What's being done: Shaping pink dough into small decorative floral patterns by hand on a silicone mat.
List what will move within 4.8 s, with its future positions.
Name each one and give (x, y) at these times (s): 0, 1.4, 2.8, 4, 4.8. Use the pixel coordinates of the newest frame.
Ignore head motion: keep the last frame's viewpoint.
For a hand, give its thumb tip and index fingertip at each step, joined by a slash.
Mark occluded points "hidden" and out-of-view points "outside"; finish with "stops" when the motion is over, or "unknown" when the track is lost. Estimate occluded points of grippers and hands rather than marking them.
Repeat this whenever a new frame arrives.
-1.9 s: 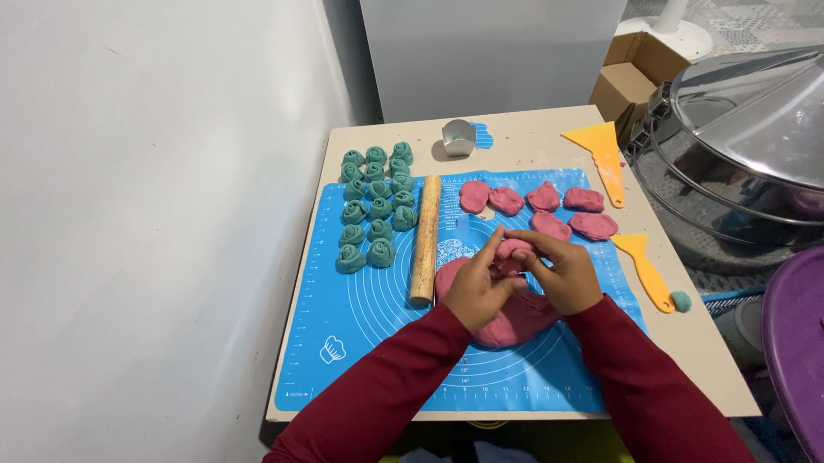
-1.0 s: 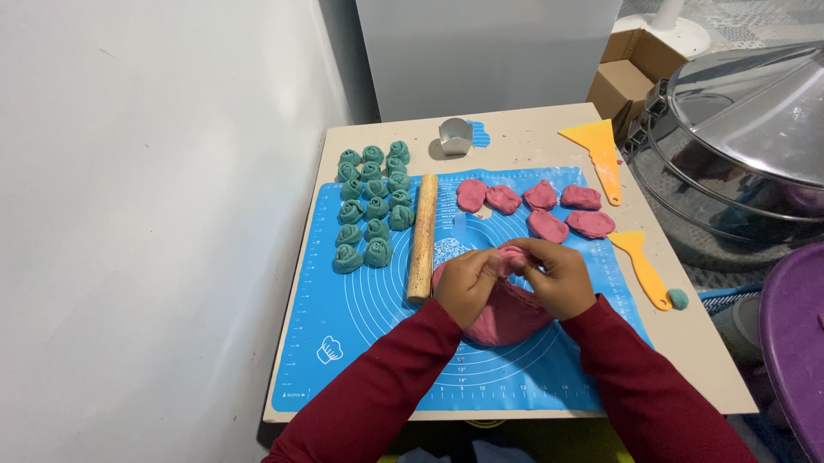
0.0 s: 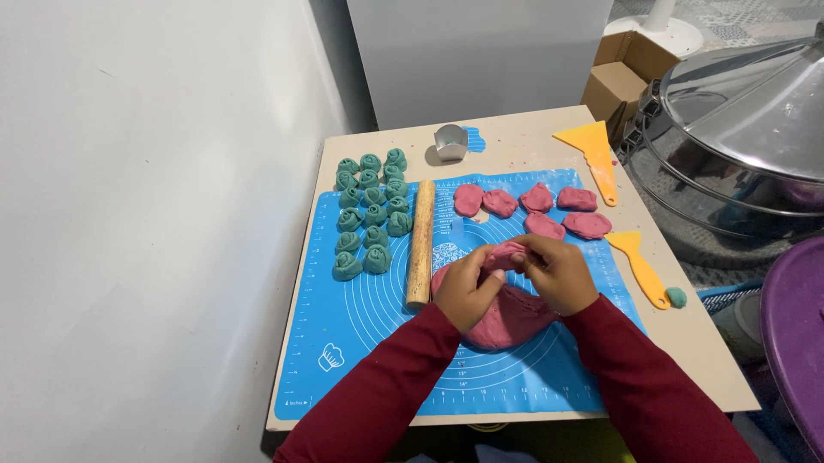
small pink dough piece: (505, 255) (481, 255) (483, 240) (506, 255) (572, 205)
left hand: (511, 271)/(508, 255) (493, 250)/(490, 237) (487, 245)/(487, 221) (505, 278)/(499, 237) (499, 263)/(474, 222)
right hand: (514, 254)/(503, 244) (539, 255)/(537, 249) (506, 277)/(479, 250) (500, 257)/(495, 241) (577, 216)/(577, 193)

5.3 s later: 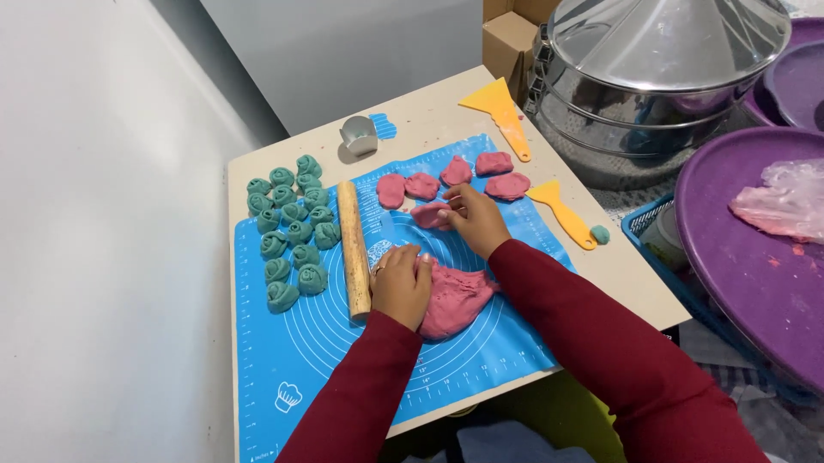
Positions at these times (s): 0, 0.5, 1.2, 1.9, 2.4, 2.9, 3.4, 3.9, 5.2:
small pink dough piece: hidden hidden hidden hidden hidden hidden (498, 263) (462, 293) (416, 216)
right hand: (443, 216)/(443, 199) (467, 209)/(462, 194) (461, 326)/(449, 265) (449, 310)/(448, 265) (461, 296)/(444, 273) (468, 337)/(467, 334) (482, 284)/(478, 263) (457, 304)/(449, 278) (422, 221)/(407, 208)

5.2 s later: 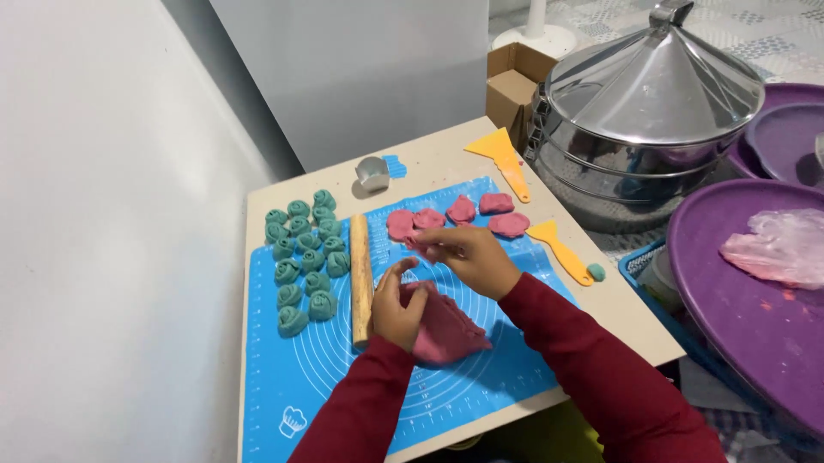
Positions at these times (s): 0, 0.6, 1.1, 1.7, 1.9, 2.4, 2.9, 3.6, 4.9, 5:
small pink dough piece: (422, 243) (428, 262) (414, 265) (413, 258) (422, 260) (408, 264) (408, 254) (419, 272) stops
left hand: (426, 288)/(419, 263) (434, 275)/(416, 245) (424, 269)/(414, 254) (396, 262)/(398, 242) (418, 274)/(409, 251) (411, 269)/(405, 257) (402, 266)/(397, 244) (415, 269)/(420, 264) (403, 268)/(413, 260) (404, 268)/(414, 260)
right hand: (428, 248)/(414, 235) (433, 263)/(422, 249) (422, 265)/(417, 254) (420, 262)/(415, 237) (422, 261)/(417, 248) (423, 264)/(411, 257) (444, 256)/(446, 254) (465, 352)/(487, 327) (447, 334)/(476, 319) (441, 329)/(470, 323)

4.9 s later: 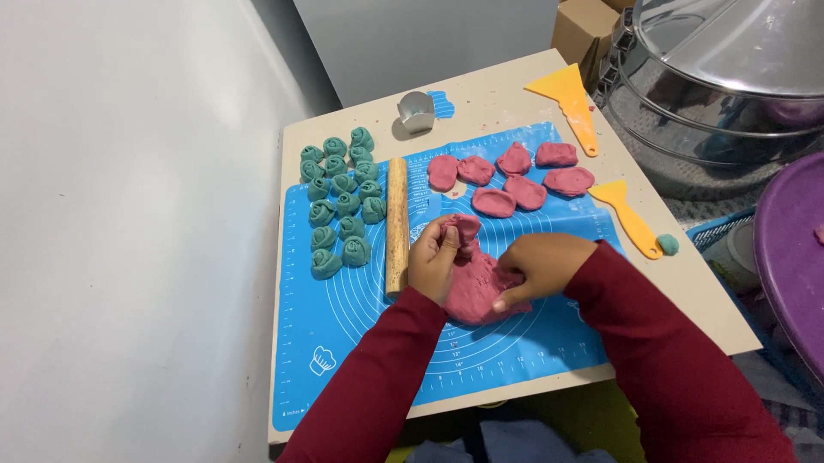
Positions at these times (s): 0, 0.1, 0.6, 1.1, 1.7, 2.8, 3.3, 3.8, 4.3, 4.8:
small pink dough piece: (463, 231) (466, 232) (467, 230) (463, 215) (474, 230) (473, 219) (466, 234) (435, 231) (470, 237) (469, 236)
left hand: (452, 226)/(463, 218) (453, 226)/(463, 217) (454, 227)/(464, 219) (460, 229)/(454, 199) (486, 250)/(468, 213) (453, 223)/(454, 211) (488, 245)/(454, 203) (435, 226)/(448, 234) (483, 246)/(482, 220) (479, 241)/(478, 219)
right hand: (492, 300)/(525, 289) (485, 295)/(518, 292) (513, 297)/(535, 302) (496, 217)/(482, 211) (478, 233)/(523, 238) (497, 215)/(478, 199) (476, 245)/(474, 227) (490, 245)/(506, 250) (506, 299)/(532, 300) (517, 294)/(541, 301)

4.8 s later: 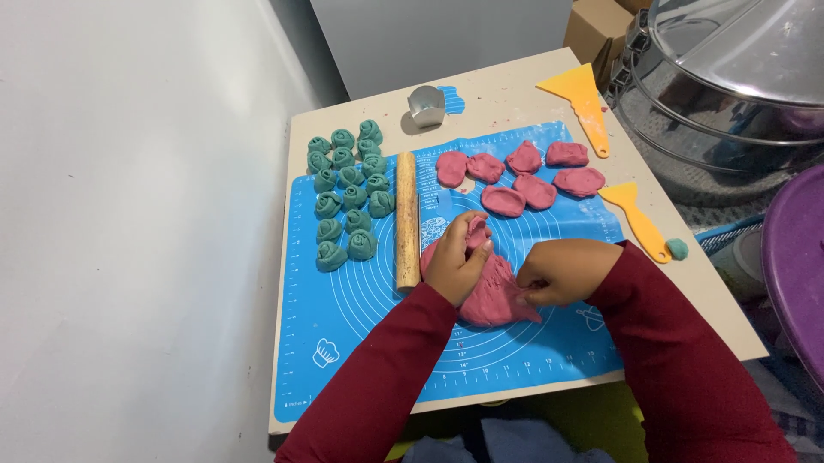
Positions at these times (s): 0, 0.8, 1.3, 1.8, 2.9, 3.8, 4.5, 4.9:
small pink dough piece: (478, 233) (468, 221) (460, 226) (464, 226) (478, 224) (463, 219) (460, 228) (453, 224)
left hand: (488, 239)/(487, 216) (454, 222)/(449, 192) (473, 224)/(467, 192) (467, 221)/(470, 204) (472, 231)/(451, 194) (461, 220)/(459, 203) (442, 220)/(454, 210) (441, 217)/(449, 211)
right hand: (524, 293)/(548, 301) (487, 225)/(480, 203) (489, 263)/(454, 210) (506, 240)/(462, 207) (471, 259)/(465, 194) (483, 231)/(466, 190) (474, 248)/(472, 241) (492, 238)/(483, 241)

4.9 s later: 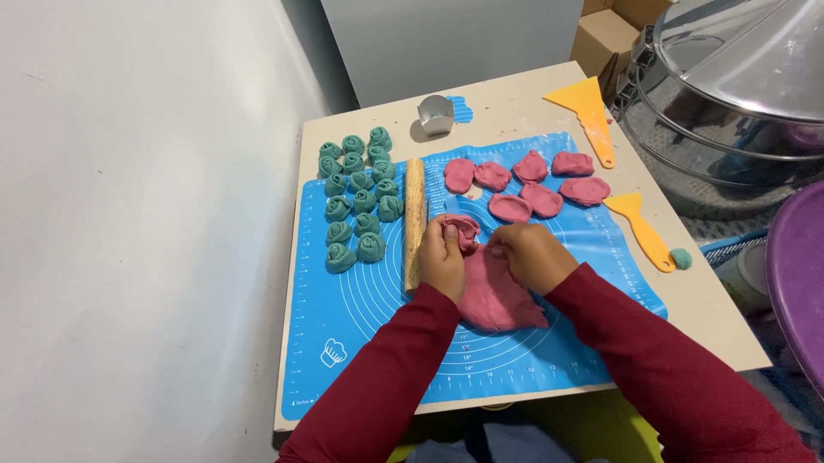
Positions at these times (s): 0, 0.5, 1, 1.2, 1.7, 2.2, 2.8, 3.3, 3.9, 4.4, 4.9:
small pink dough piece: (462, 231) (459, 231) (473, 220) (477, 228) (483, 242) (497, 226) (494, 232) (469, 231) (472, 231) (512, 203) (471, 222)
left hand: (450, 224)/(459, 218) (441, 226)/(453, 221) (465, 229)/(456, 200) (478, 233)/(469, 200) (485, 241)/(483, 223) (484, 240)/(487, 203) (496, 245)/(486, 206) (475, 236)/(474, 220) (470, 230)/(470, 211) (456, 224)/(448, 193) (457, 232)/(445, 230)
right hand: (499, 246)/(491, 249) (515, 264)/(516, 264) (510, 224)/(507, 202) (513, 216)/(494, 213) (486, 273)/(492, 212) (492, 224)/(485, 202) (504, 223)/(483, 216) (487, 240)/(480, 219) (481, 247)/(473, 206) (514, 203)/(517, 195) (485, 219)/(480, 196)

